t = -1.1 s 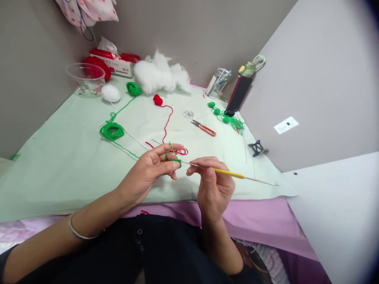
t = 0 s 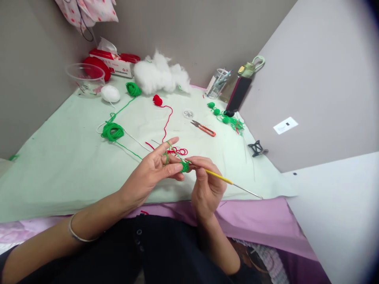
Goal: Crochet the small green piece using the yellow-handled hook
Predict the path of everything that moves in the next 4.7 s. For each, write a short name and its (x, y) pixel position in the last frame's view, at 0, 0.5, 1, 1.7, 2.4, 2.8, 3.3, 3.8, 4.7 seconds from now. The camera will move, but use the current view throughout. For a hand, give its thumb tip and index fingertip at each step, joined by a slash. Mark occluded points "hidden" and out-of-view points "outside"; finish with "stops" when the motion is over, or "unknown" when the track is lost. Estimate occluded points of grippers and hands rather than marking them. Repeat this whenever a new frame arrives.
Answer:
yellow-handled crochet hook: (217, 176) (222, 162) (208, 191) (226, 167) (226, 172) (227, 173) (205, 185) (215, 160) (197, 200)
small green crochet piece: (185, 166) (182, 166) (182, 167) (178, 159) (178, 166) (179, 162) (181, 166) (183, 168) (180, 169)
left hand: (187, 164)/(178, 138) (187, 166)/(176, 135) (187, 163)/(183, 145) (183, 158)/(188, 148) (183, 166)/(186, 146) (185, 162)/(187, 149) (185, 159)/(189, 151) (186, 165)/(192, 151) (184, 165)/(188, 150)
right hand: (198, 166)/(190, 163) (210, 160)/(200, 162) (192, 173)/(186, 166) (205, 162)/(197, 158) (202, 169)/(193, 164) (203, 167)/(195, 163) (191, 168)/(186, 162) (204, 159)/(194, 159) (188, 175)/(181, 167)

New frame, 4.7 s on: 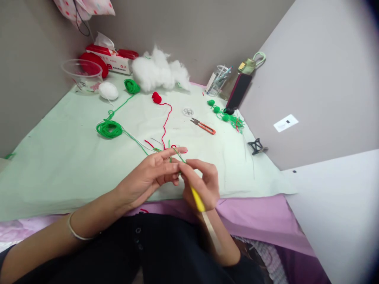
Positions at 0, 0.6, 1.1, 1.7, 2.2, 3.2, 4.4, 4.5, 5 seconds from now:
yellow-handled crochet hook: (197, 198) (194, 191) (220, 161) (226, 164) (190, 199) (216, 164) (219, 169) (206, 182) (218, 162)
right hand: (188, 173)/(180, 165) (186, 168)/(182, 160) (203, 157)/(194, 156) (209, 162)/(198, 161) (184, 172)/(176, 165) (202, 159)/(192, 157) (196, 163)/(187, 158) (189, 167)/(183, 160) (201, 157)/(191, 156)

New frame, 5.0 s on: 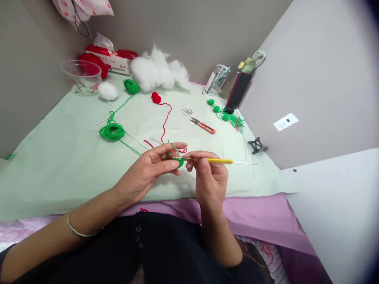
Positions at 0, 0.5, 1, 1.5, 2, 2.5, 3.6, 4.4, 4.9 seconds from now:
yellow-handled crochet hook: (216, 161) (211, 187) (215, 165) (239, 163) (226, 164) (227, 169) (224, 191) (226, 176) (222, 173)
small green crochet piece: (179, 163) (173, 160) (179, 162) (170, 153) (178, 161) (177, 161) (182, 159) (181, 163) (183, 165)
left hand: (183, 162)/(188, 146) (181, 162)/(181, 141) (184, 160)/(186, 143) (174, 153)/(178, 143) (182, 157)/(181, 154) (182, 157)/(180, 155) (189, 157)/(186, 155) (187, 160)/(187, 148) (188, 163)/(185, 140)
right hand: (199, 157)/(189, 155) (188, 171)/(179, 162) (199, 159)/(189, 155) (217, 158)/(208, 156) (210, 159)/(200, 156) (207, 162)/(198, 159) (202, 174)/(194, 166) (202, 167)/(198, 162) (201, 165)/(194, 160)

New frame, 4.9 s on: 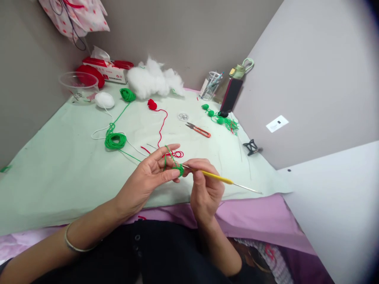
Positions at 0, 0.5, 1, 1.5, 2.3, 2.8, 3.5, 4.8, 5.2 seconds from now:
yellow-handled crochet hook: (216, 177) (217, 161) (226, 173) (213, 185) (219, 165) (213, 187) (219, 177) (185, 148) (187, 151)
small green crochet piece: (179, 170) (179, 169) (177, 165) (178, 169) (175, 169) (176, 166) (171, 161) (159, 156) (160, 157)
left hand: (183, 168)/(180, 146) (183, 166)/(179, 144) (183, 165)/(182, 150) (183, 163)/(186, 154) (182, 169)/(183, 152) (181, 167)/(183, 150) (179, 160)/(182, 151) (165, 148)/(159, 150) (165, 150)/(160, 151)
right hand: (196, 170)/(189, 166) (207, 160)/(197, 163) (203, 169)/(193, 165) (193, 172)/(186, 165) (203, 163)/(193, 164) (191, 174)/(183, 168) (196, 167)/(189, 161) unknown

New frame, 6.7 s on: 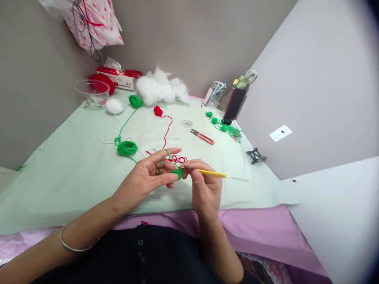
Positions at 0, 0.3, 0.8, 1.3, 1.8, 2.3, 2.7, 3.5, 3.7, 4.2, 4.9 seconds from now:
yellow-handled crochet hook: (211, 174) (212, 165) (209, 196) (211, 177) (218, 171) (221, 173) (194, 207) (216, 175) (217, 172) (199, 204) (204, 197)
left hand: (182, 174)/(182, 150) (181, 172)/(182, 153) (181, 173)/(179, 155) (184, 170)/(184, 152) (181, 170)/(186, 157) (181, 172)/(185, 157) (183, 170)/(185, 158) (182, 169)/(186, 158) (184, 173)/(189, 160) (185, 173)/(185, 157) (185, 170)/(189, 161)
right hand: (192, 168)/(185, 166) (199, 163)/(191, 166) (183, 180)/(173, 174) (194, 170)/(185, 168) (199, 167)/(191, 166) (204, 170)/(192, 170) (186, 181)/(178, 174) (198, 171)/(190, 169) (198, 167)/(190, 166) (185, 181)/(178, 174) (189, 177)/(183, 171)

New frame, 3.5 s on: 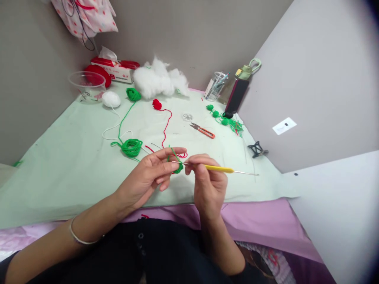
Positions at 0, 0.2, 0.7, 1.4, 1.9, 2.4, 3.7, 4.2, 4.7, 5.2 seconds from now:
yellow-handled crochet hook: (217, 169) (218, 166) (200, 198) (205, 191) (216, 171) (216, 165) (229, 177) (215, 180) (218, 161) (189, 200)
left hand: (182, 163)/(187, 152) (184, 166)/(189, 154) (185, 167)/(185, 150) (185, 164)/(189, 155) (186, 163)/(188, 147) (186, 169)/(192, 153) (185, 164)/(188, 152) (184, 162)/(187, 155) (183, 165)/(187, 154) (185, 169)/(185, 152)
right hand: (199, 165)/(190, 163) (198, 161)/(190, 160) (185, 175)/(178, 168) (190, 171)/(184, 164) (196, 165)/(188, 161) (201, 161)/(193, 162) (203, 170)/(191, 166) (194, 170)/(189, 163) (207, 159)/(195, 161) (182, 175)/(176, 169)

